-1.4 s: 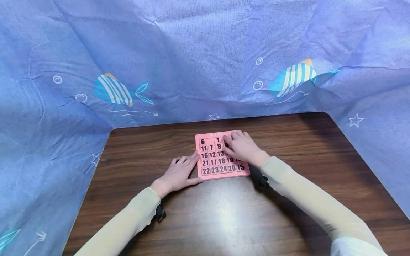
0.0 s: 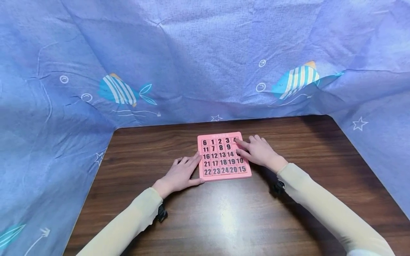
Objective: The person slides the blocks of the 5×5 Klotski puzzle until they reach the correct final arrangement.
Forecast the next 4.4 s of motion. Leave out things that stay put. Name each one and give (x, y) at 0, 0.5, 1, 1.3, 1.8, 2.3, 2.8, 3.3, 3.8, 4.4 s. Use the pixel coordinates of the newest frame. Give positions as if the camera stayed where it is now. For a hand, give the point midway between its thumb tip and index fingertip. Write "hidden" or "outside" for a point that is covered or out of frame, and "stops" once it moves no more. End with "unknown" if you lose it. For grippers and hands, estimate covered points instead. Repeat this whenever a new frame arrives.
pink number 5 tile: hidden (238, 153) (237, 146) stops
pink number 15 tile: (242, 169) (242, 169) (242, 169) (242, 169) (240, 161) stops
pink number 24 tile: (226, 171) (226, 171) (226, 171) (226, 171) (226, 171) (225, 170) (234, 170) hidden hidden (234, 170)
pink number 23 tile: (217, 171) (217, 171) (217, 171) (217, 171) (217, 171) (217, 171) (217, 171) (220, 171) (222, 171) (225, 170)
pink number 22 tile: (208, 172) (208, 172) (208, 172) (208, 172) (208, 172) (208, 172) (208, 172) (211, 172) (214, 172) (217, 171)
right hand: (237, 147) (244, 167) (243, 162) (246, 177) (233, 172) (223, 179) (229, 177) (211, 179) (210, 165) (207, 153)

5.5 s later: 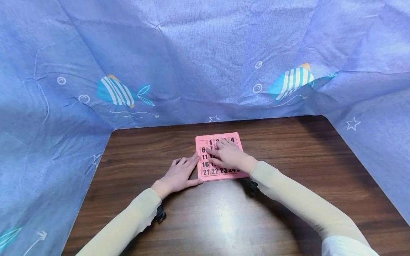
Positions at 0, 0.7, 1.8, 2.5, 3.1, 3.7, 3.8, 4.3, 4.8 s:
right hand: (209, 155) (225, 148) (237, 155) (237, 155) (240, 162) (245, 177) (245, 176) (244, 170) unknown

